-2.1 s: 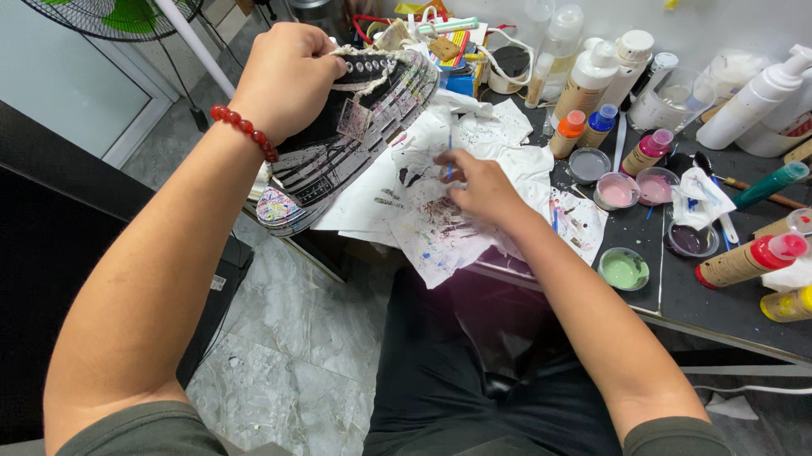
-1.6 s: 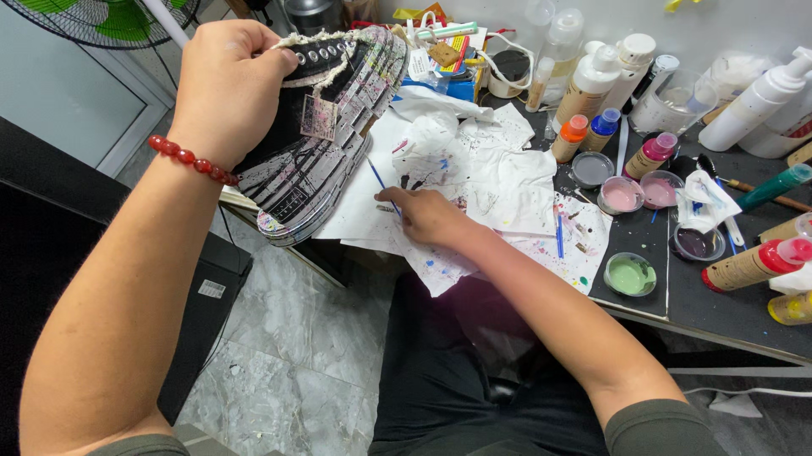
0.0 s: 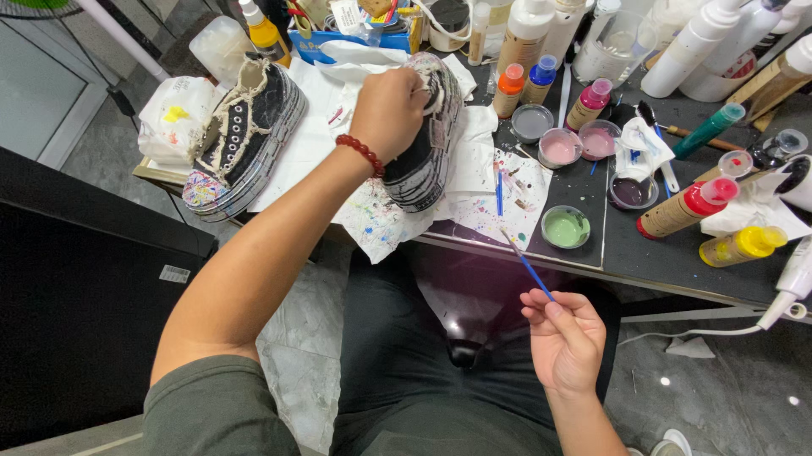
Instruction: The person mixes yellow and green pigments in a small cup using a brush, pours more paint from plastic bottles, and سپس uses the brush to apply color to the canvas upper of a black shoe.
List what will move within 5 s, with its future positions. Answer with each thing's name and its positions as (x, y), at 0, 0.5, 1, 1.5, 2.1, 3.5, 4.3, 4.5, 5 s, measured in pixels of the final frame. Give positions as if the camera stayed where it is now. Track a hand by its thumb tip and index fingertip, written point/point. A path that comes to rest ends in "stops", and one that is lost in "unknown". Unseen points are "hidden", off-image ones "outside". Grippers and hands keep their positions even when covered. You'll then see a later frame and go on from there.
black canvas platform sneaker: (426, 133) (422, 109) (417, 119) stops
blue-handled paintbrush: (535, 277) (525, 263) (470, 231) (432, 226) (427, 217) (409, 214) (432, 228) stops
left hand: (423, 92)/(414, 97) (412, 89)/(411, 89) (422, 225)/(417, 210) (437, 238)/(431, 218) (431, 255)/(412, 223) (418, 273)/(407, 242) (430, 261)/(413, 212) stops
right hand: (555, 306)/(554, 294) (551, 296)/(549, 283) (487, 264)/(483, 243) (445, 249)/(439, 236) (436, 233)/(439, 232) (419, 228)/(422, 229) (438, 237)/(439, 237) (440, 240)/(443, 241) (436, 237)/(436, 237)

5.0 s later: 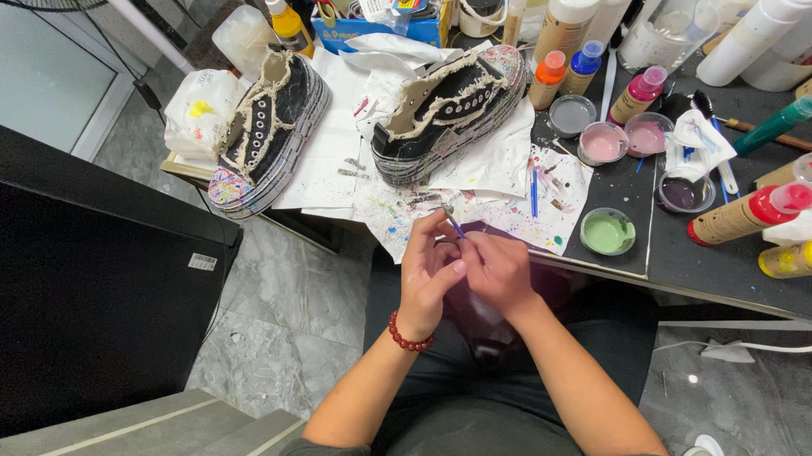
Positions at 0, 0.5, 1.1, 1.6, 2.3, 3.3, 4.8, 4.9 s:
blue-handled paintbrush: (457, 229) (444, 223) (441, 217) (469, 236) (439, 259) (414, 248) (697, 310) (708, 309)
left hand: (461, 265)/(447, 213) (440, 258)/(419, 213) (445, 270)/(434, 236) (407, 263)/(415, 229) (425, 274)/(429, 245) (405, 264)/(396, 228) (396, 230)/(398, 232) (401, 230)/(397, 232)
right hand: (465, 240)/(465, 241) (456, 240)/(457, 241) (447, 230)/(452, 236) (479, 257)/(472, 271) (449, 278)/(448, 282) (425, 267)/(426, 269) (706, 326)/(711, 319) (719, 328)/(725, 321)

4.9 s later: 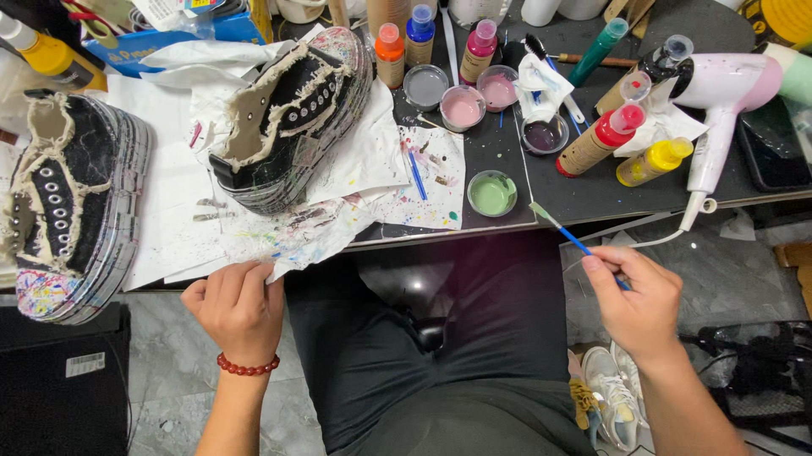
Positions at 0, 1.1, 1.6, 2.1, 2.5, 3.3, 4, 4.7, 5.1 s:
blue-handled paintbrush: (577, 243) (695, 151) (515, 284) (506, 281) (563, 242) (639, 166) (644, 172) (669, 182) (803, 250)
yellow paint bottle with flip cap: (652, 162) (642, 159) (497, 289) (476, 316) (441, 291) (459, 178) (458, 172) (507, 159) (675, 158)
left hand: (274, 265)/(270, 270) (303, 306)/(273, 305) (522, 309)/(513, 268) (500, 326)/(490, 297) (467, 308)/(452, 278) (456, 163)/(464, 153) (448, 159)/(462, 145) (539, 189)/(523, 99) (682, 181)/(711, 123)
right hand: (589, 258)/(592, 250) (655, 155)/(686, 136) (512, 287)/(514, 266) (505, 294)/(478, 290) (546, 263)/(526, 265) (574, 181)/(576, 175) (569, 189)/(575, 180) (639, 186)/(613, 183) (759, 276)/(769, 242)

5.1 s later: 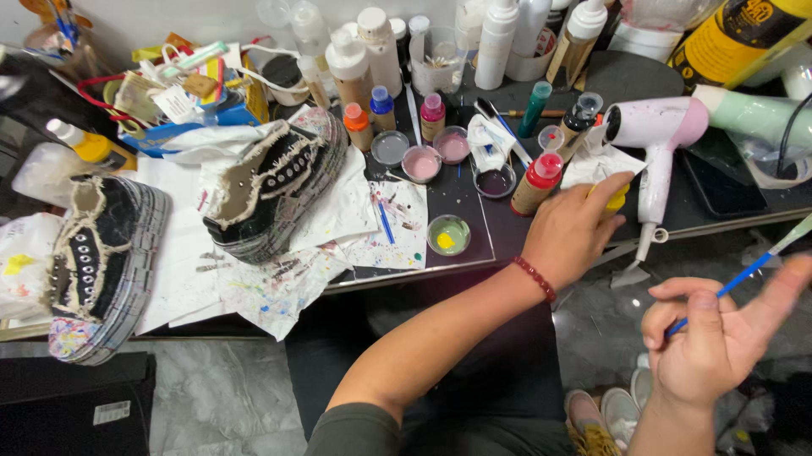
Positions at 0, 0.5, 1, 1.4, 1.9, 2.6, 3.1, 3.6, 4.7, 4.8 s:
blue-handled paintbrush: (742, 276) (654, 307) (476, 221) (466, 229) (473, 221) (468, 223) (462, 232) (459, 235) (461, 224) (458, 232)
yellow paint bottle with flip cap: (613, 200) (598, 211) stops
small clear cup of green paint: (448, 236) (448, 236) (429, 236) (428, 231) (428, 231) (428, 235) stops
left hand: (621, 220)/(629, 170) (593, 269)/(593, 220) (445, 264)/(414, 203) (444, 266)/(416, 203) (446, 266)/(417, 205) (444, 269)/(418, 209) stops
right hand: (707, 304)/(714, 271) (667, 327)/(639, 285) (457, 222)/(461, 223) (451, 229)/(456, 227) (454, 227)/(456, 228) (447, 233)/(451, 233) (443, 238)/(448, 237) (446, 234)/(446, 234) (444, 231)/(446, 229) (441, 237)/(443, 237)

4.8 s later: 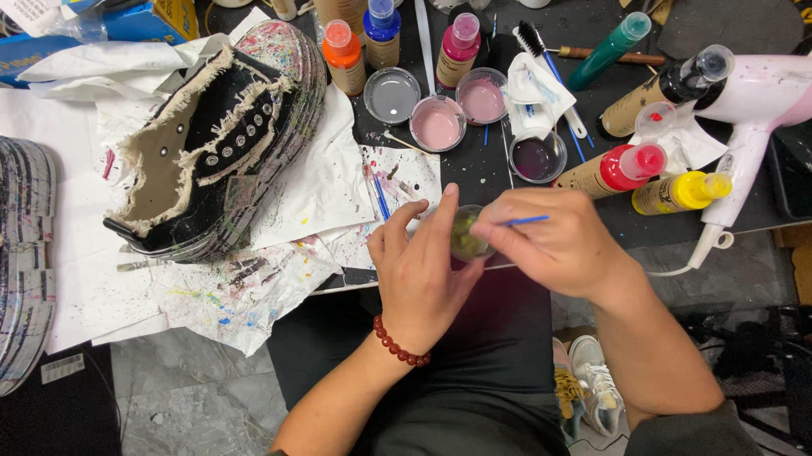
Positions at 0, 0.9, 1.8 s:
blue-handled paintbrush: (510, 223) (559, 353) (538, 402)
small clear cup of green paint: (468, 233) (474, 317) (457, 361)
left hand: (472, 259)/(451, 187) (479, 336)/(413, 282) (466, 374)/(392, 336)
right hand: (485, 228)/(486, 227) (519, 342)/(528, 341) (501, 381)/(506, 380)

